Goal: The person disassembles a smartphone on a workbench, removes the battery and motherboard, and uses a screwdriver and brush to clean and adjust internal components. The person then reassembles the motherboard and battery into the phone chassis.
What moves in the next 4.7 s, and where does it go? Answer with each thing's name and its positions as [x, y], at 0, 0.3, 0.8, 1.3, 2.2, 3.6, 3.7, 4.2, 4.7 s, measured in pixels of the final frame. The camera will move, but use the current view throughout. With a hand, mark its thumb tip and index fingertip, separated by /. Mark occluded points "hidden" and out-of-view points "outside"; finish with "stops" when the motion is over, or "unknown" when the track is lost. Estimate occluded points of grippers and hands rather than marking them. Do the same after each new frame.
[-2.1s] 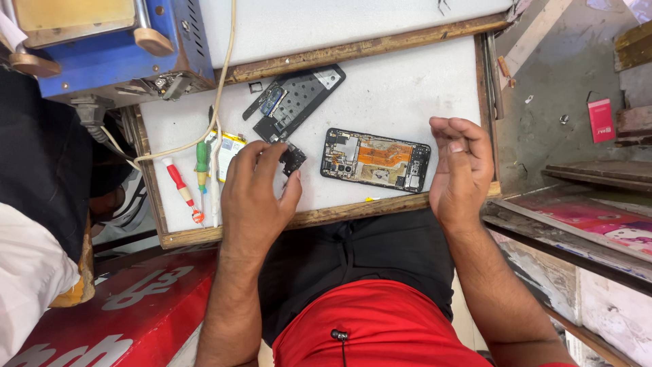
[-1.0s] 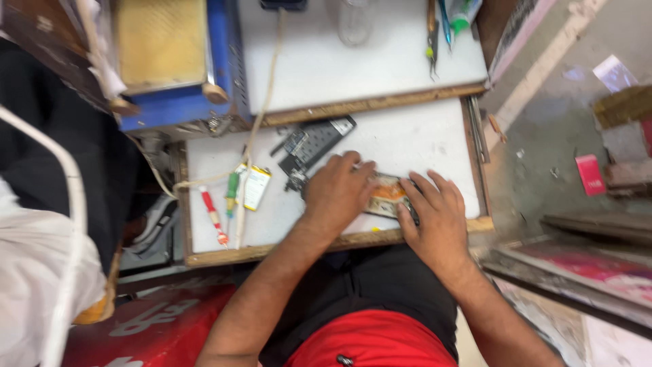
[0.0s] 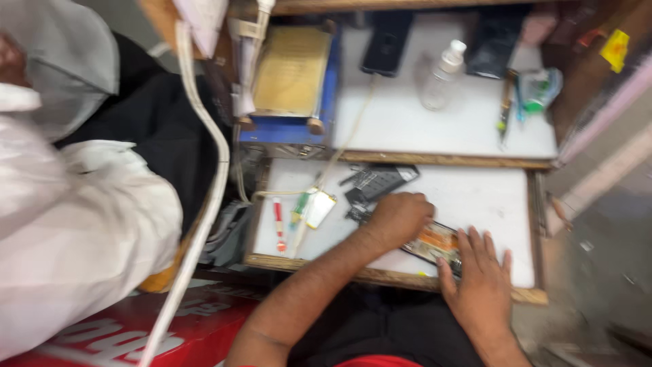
right hand: [436, 252]/[457, 218] [454, 264]/[478, 233] [437, 263]/[458, 232] [431, 259]/[450, 230] [425, 265]/[445, 232] [430, 262]/[454, 231] [430, 263]/[452, 232] [427, 263]/[446, 230] [427, 263]/[446, 230]

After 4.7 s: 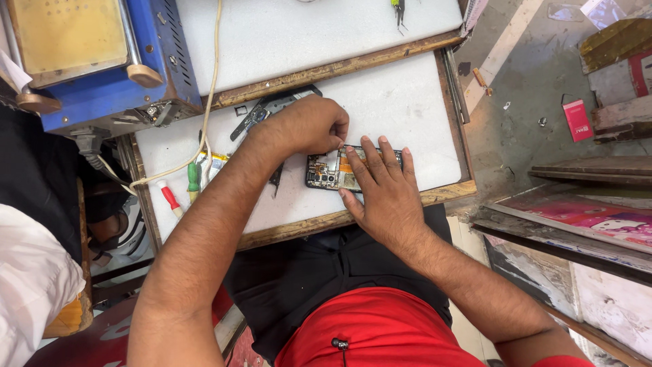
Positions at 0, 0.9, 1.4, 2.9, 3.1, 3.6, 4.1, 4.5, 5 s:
small black motherboard cover: [260, 169] [260, 169] [260, 169] [260, 169] [260, 169] [267, 174] [265, 188] [267, 194] [252, 190]
left hand: [337, 146]/[337, 142] [343, 149]/[337, 141] [343, 150]/[336, 142] [244, 197]/[239, 192] [216, 194]/[209, 200] [281, 188]/[256, 157] [268, 203]/[256, 174] [270, 204]/[259, 175] [238, 206]/[227, 184]
right hand: [344, 193]/[352, 151] [339, 190]/[344, 147] [337, 186]/[351, 145] [342, 185]/[343, 158] [383, 163]/[383, 151] [416, 157]/[417, 155] [415, 158]/[416, 155] [415, 157]/[414, 153] [371, 194]/[364, 146]

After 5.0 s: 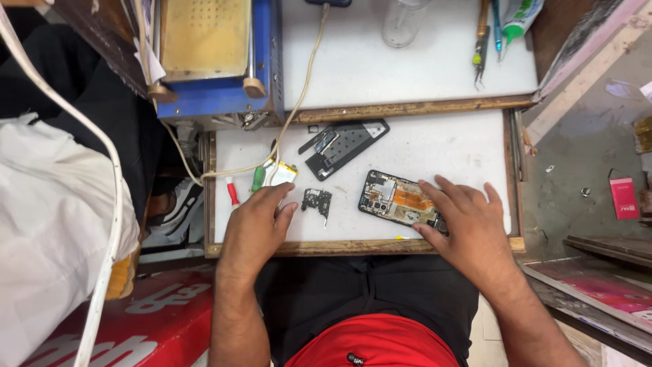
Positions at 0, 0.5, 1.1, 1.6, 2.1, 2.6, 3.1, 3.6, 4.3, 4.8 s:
opened smartphone chassis: [403, 202] [422, 194] [423, 166] [414, 173] [410, 182] [393, 195] [390, 188] stops
white phone battery with yellow edges: [282, 178] [282, 169] [366, 194] [410, 178] [404, 189] [387, 200] [384, 190] stops
left hand: [295, 207]/[289, 185] [295, 191]/[281, 158] [373, 212]/[364, 173] [414, 203]/[415, 169] [398, 191]/[390, 159] [374, 193]/[377, 171] [394, 209]/[406, 190] [396, 205]/[408, 188] [389, 216]/[396, 202] [396, 217]/[399, 206]
right hand: [419, 227]/[425, 181] [439, 192]/[435, 188] [420, 191]/[428, 155] [440, 181]/[425, 156] [423, 192]/[417, 168] [450, 181]/[455, 157] [429, 206]/[420, 189] [434, 203]/[425, 189] [432, 202]/[423, 186] [423, 214]/[417, 190]

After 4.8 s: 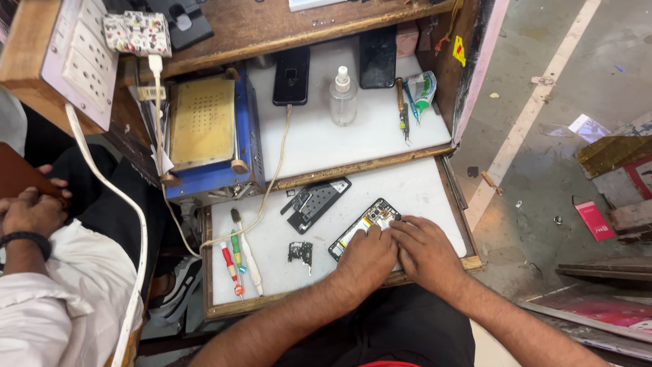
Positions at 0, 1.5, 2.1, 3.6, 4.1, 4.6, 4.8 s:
left hand: [382, 258]/[383, 248] [305, 251]/[291, 235] [317, 261]/[303, 235] [377, 253]/[376, 229] [376, 253]/[372, 237] [378, 246]/[382, 228] [375, 247]/[385, 227]

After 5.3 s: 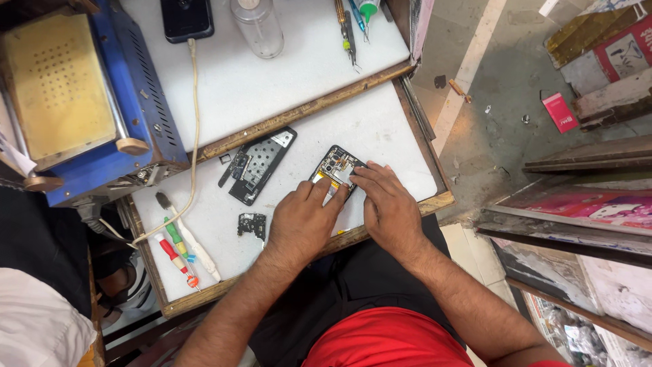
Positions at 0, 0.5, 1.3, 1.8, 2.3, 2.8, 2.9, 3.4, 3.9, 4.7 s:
left hand: [331, 208]/[342, 186] [344, 202]/[342, 182] [346, 195]/[346, 185] [347, 191]/[343, 187] [347, 188]/[341, 186] [350, 188]/[342, 188] [349, 187]/[341, 186] [331, 183]/[321, 183] [230, 236]/[224, 235] [329, 240]/[313, 206]

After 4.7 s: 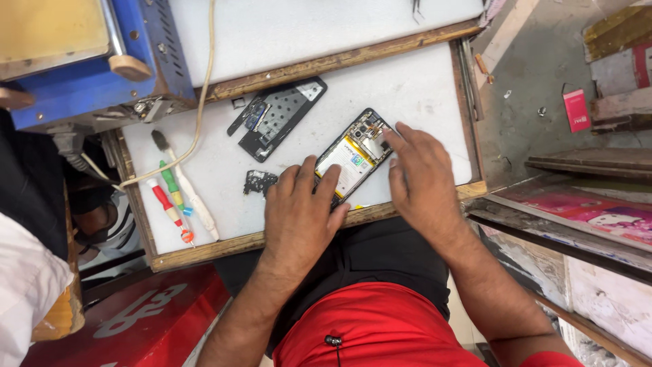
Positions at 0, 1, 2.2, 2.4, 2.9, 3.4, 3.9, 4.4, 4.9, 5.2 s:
small black motherboard cover: [261, 183] [260, 188] [393, 163] [391, 162] [384, 158] [379, 150] [361, 142] [368, 148] stops
left hand: [343, 210]/[332, 171] [270, 197]/[248, 164] [363, 160]/[373, 164] [363, 159]/[371, 163] [376, 174]/[365, 139] [380, 164]/[374, 132] [370, 162]/[350, 126] [376, 172]/[361, 135] [380, 174]/[369, 137] [349, 166]/[354, 139]
right hand: [398, 166]/[389, 136] [414, 153]/[400, 137] [401, 169]/[409, 136] [401, 171]/[407, 139] [399, 161]/[402, 145] [401, 153]/[396, 147] [425, 137]/[418, 124] [403, 148]/[393, 133] [397, 155]/[393, 141] [384, 158]/[392, 141]

